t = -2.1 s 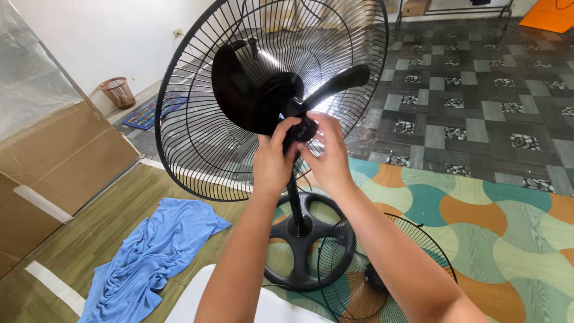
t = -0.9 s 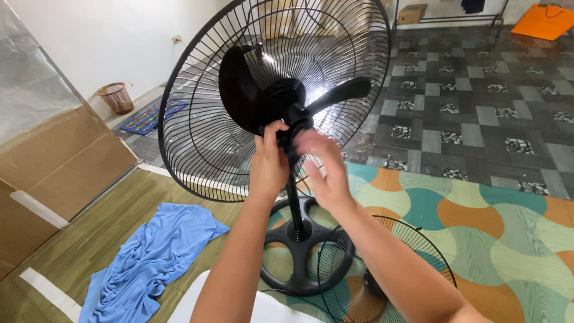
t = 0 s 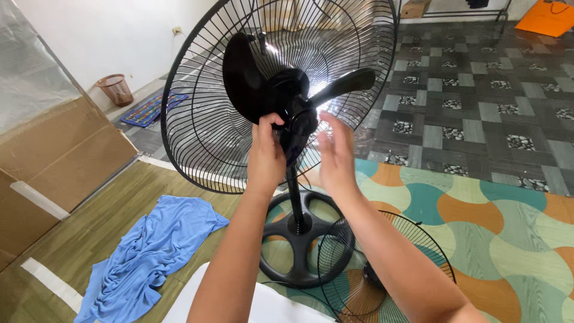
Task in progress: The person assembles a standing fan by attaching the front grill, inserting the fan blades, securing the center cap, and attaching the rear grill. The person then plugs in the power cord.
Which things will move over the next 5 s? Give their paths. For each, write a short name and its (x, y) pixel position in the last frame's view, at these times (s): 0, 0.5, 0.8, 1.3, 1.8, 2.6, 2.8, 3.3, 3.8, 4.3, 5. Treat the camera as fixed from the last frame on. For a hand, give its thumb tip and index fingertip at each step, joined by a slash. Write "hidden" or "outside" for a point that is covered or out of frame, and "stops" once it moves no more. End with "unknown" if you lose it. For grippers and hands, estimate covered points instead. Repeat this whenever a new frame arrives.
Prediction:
black three-blade fan propeller: (292, 108) (289, 111) (290, 109) (292, 108) (293, 105) (276, 105) stops
black blade center cap: (304, 123) (303, 123) (303, 121) (301, 123) (301, 120) hidden hidden hidden hidden (288, 109) hidden
round black wire front grill: (378, 275) (378, 275) (378, 275) (378, 275) (378, 275) (378, 275) (378, 275) (376, 259) (420, 259) (401, 295) (434, 285)
left hand: (273, 141)/(277, 121) (275, 136)/(268, 126) (273, 121)/(266, 117) (273, 118)/(266, 111) (271, 118)/(265, 108) (350, 199)/(342, 180) (364, 223)/(359, 199) (328, 272)/(326, 256) (333, 257)/(327, 246) (361, 263)/(355, 265) (391, 209)/(358, 208)
right hand: (324, 136)/(325, 119) (324, 139)/(309, 135) (303, 117)/(302, 142) (298, 143)/(317, 125) (294, 119)/(302, 143) (361, 173)/(365, 179) (387, 205)/(388, 204) (446, 291)/(449, 276) (496, 219)/(504, 227) outside/(412, 312) (442, 207)/(454, 214)

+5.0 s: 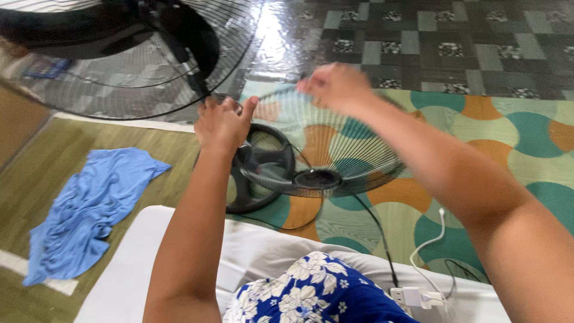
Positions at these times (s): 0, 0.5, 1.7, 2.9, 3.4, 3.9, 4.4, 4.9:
black standing fan: (187, 65) (187, 65) (187, 65) (172, 51) (171, 46) (164, 43) stops
round black wire front grill: (317, 170) (257, 131) (163, 60) (165, 35) (161, 26) (163, 30) (164, 25) (167, 26)
left hand: (254, 100)/(235, 109) (140, 168)/(151, 155) outside outside outside outside outside outside
right hand: (295, 88)/(316, 97) outside/(340, 13) outside/(270, 7) (259, 9)/(255, 9) outside outside outside outside

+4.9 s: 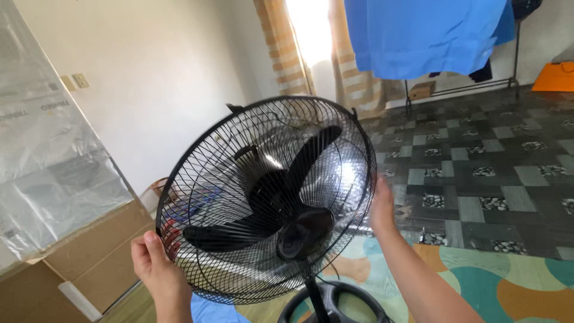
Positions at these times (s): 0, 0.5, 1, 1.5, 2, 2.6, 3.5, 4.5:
black standing fan: (291, 231) (296, 236) (296, 236) (294, 233) (294, 235) (291, 233) (282, 242) (275, 241)
round black wire front grill: (303, 230) (305, 237) (307, 243) (305, 229) (305, 234) (302, 228) (294, 239) (291, 236)
left hand: (148, 235)/(161, 239) (158, 231)/(167, 232) (150, 245)/(155, 241) (143, 241)/(146, 244) (142, 242)/(149, 243) (142, 237)/(148, 236) (138, 237)/(145, 235) (141, 235)/(150, 236)
right hand: (383, 177)/(370, 173) (373, 135)/(369, 137) (373, 204)/(355, 206) (367, 186)/(361, 188) (378, 190)/(366, 192) (357, 130)/(353, 116) (247, 128)/(247, 102) (232, 118)/(223, 113)

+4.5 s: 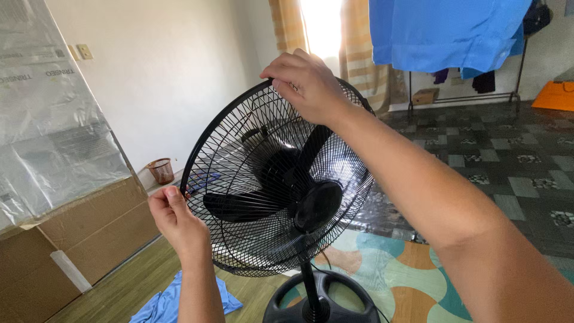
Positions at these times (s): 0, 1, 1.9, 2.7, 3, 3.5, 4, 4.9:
black standing fan: (294, 211) (295, 211) (293, 219) (292, 217) (293, 217) (295, 217) (301, 214) (309, 223)
round black wire front grill: (314, 205) (316, 206) (326, 205) (331, 205) (329, 208) (324, 212) (314, 211) (312, 206)
left hand: (170, 190)/(177, 193) (172, 195)/(191, 190) (172, 192)/(206, 195) (216, 249)/(237, 238) (216, 247)/(240, 233) (217, 249)/(239, 239) (185, 258)/(201, 233) (175, 248)/(196, 225)
right hand: (273, 84)/(264, 78) (385, 108)/(371, 114) (394, 109)/(382, 117) (398, 110)/(383, 113) (399, 110)/(385, 115) (405, 113)/(386, 120) (396, 177)/(374, 175) (403, 191)/(376, 195)

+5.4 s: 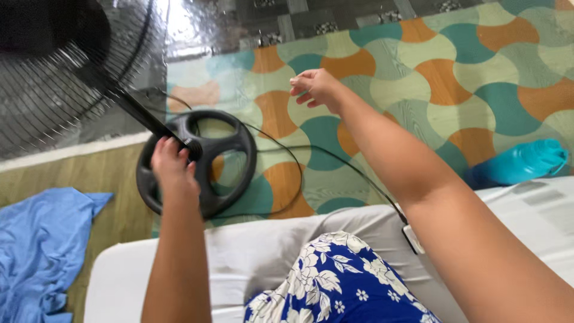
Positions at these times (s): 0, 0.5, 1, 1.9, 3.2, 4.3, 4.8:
black fan power cord with plug: (300, 175) (300, 175) (289, 155) (286, 100) (371, 141) (345, 160) (270, 126)
left hand: (173, 143)/(171, 138) (235, 188)/(231, 182) (261, 200)/(256, 175) (295, 101)/(302, 103) (396, 224)/(392, 209) (404, 221)/(393, 210) (318, 165)/(289, 147)
right hand: (292, 81)/(293, 86) (281, 209)/(278, 207) (283, 172)/(279, 171) (316, 149)/(310, 134) (398, 210)/(399, 203) (402, 216)/(391, 208) (316, 138)/(311, 135)

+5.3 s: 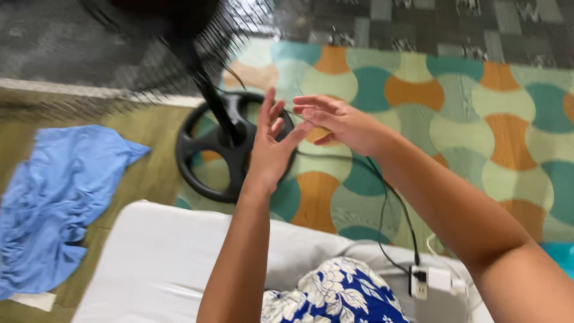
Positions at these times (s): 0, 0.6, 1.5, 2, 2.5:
black standing fan: (187, 56) (187, 56) (168, 29) (125, 2) (118, 14)

